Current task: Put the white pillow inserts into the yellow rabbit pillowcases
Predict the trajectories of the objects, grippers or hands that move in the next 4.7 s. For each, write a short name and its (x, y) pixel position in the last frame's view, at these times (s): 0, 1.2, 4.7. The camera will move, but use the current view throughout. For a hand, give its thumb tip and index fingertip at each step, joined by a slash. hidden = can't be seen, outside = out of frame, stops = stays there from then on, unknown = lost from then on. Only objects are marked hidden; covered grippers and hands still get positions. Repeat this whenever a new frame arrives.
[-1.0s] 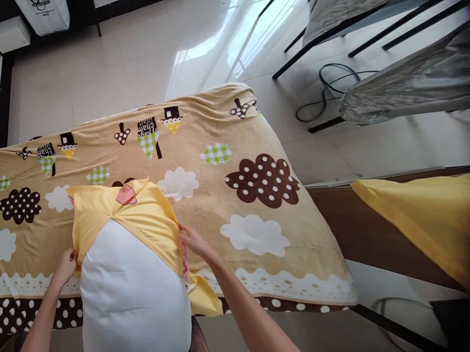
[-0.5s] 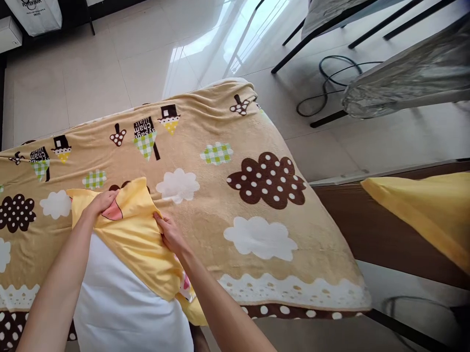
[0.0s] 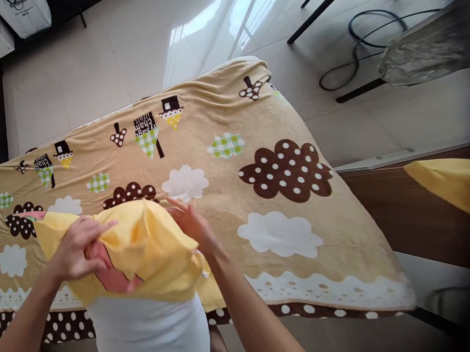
white pillow insert: (151, 325) outside (169, 330)
yellow rabbit pillowcase: (132, 252) (128, 300) (121, 240)
left hand: (110, 261)/(118, 221) (112, 285)/(129, 256) (178, 288)/(181, 272)
right hand: (181, 206)/(161, 203) (135, 255)/(132, 262) (224, 331)/(220, 293)

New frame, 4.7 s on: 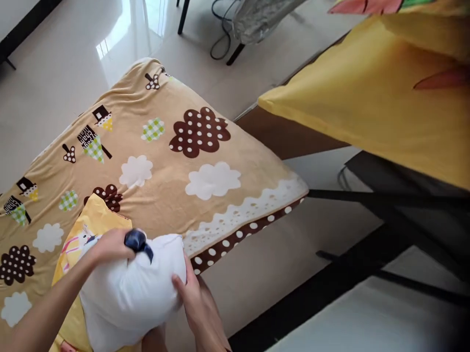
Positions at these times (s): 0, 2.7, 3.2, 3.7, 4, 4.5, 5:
white pillow insert: (136, 288) outside outside outside outside outside outside
yellow rabbit pillowcase: (84, 240) outside outside outside outside outside outside
left hand: (131, 253)/(136, 243) outside outside outside outside outside outside
right hand: (172, 269)/(178, 246) outside outside outside outside outside outside

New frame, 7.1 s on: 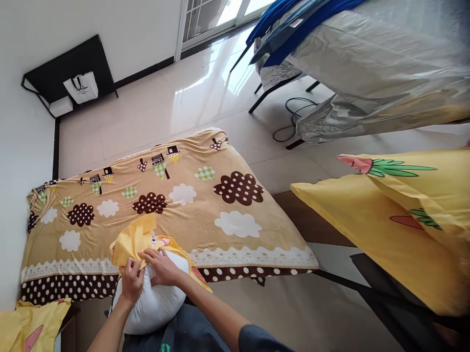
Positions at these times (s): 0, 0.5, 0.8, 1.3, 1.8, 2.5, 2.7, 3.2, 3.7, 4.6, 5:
white pillow insert: (153, 295) (148, 302) (151, 299) (155, 293) (151, 255) (144, 228) (140, 226) (143, 232) (134, 237) (129, 262) (129, 252)
yellow rabbit pillowcase: (138, 242) (138, 247) (138, 250) (136, 246) (129, 225) (151, 253) (147, 253) (149, 257) (151, 262) (161, 260) (158, 260)
left hand: (139, 267)/(142, 267) (134, 289)/(136, 273) (132, 280)/(133, 273) (128, 278)/(128, 278) (121, 250)/(123, 250) (120, 220)/(121, 221) (116, 224)/(117, 226) (118, 237)/(117, 241) (110, 248)/(113, 255) (103, 279)/(107, 282) (110, 280)/(110, 278)
right hand: (150, 283)/(141, 254) (150, 286)/(140, 261) (149, 286)/(141, 262) (134, 326)/(121, 294) (129, 269)/(121, 255) (125, 230)/(123, 220) (124, 224)/(119, 217) (124, 243)/(119, 235) (124, 234)/(120, 221) (121, 274)/(112, 249) (116, 252)/(111, 242)

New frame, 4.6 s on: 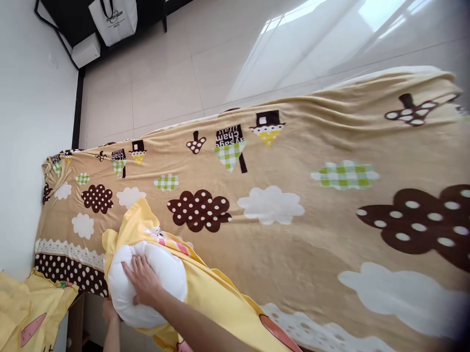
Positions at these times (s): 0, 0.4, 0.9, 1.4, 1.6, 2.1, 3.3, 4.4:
white pillow insert: (147, 284) (148, 270) (145, 281) (149, 289) (152, 294) (154, 291) (171, 271) (173, 278)
yellow rabbit pillowcase: (198, 293) (193, 294) (199, 300) (200, 326) (205, 333) (202, 339) (195, 333) (192, 305)
left hand: (109, 294)/(113, 297) (117, 302)/(118, 297) (135, 268)/(139, 256) (159, 287)/(156, 265) (167, 298)/(166, 277) (179, 292)/(166, 267) (193, 268)/(188, 245) (139, 267)/(137, 259)
right hand: (133, 306)/(124, 263) (130, 269)/(124, 251) (146, 304)/(133, 291) (159, 245)/(158, 245) (149, 251)/(152, 242) (169, 240)/(164, 239) (207, 256)/(202, 255) (213, 256)/(212, 253)

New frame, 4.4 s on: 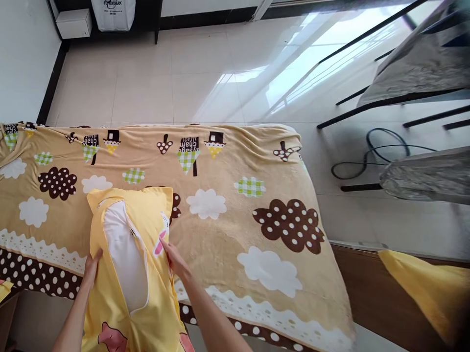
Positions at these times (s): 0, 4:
white pillow insert: (126, 256) (120, 272)
yellow rabbit pillowcase: (140, 279) (141, 245)
left hand: (95, 248)/(94, 240) (179, 233)/(183, 220)
right hand: (164, 235)/(163, 235) (185, 223)/(181, 224)

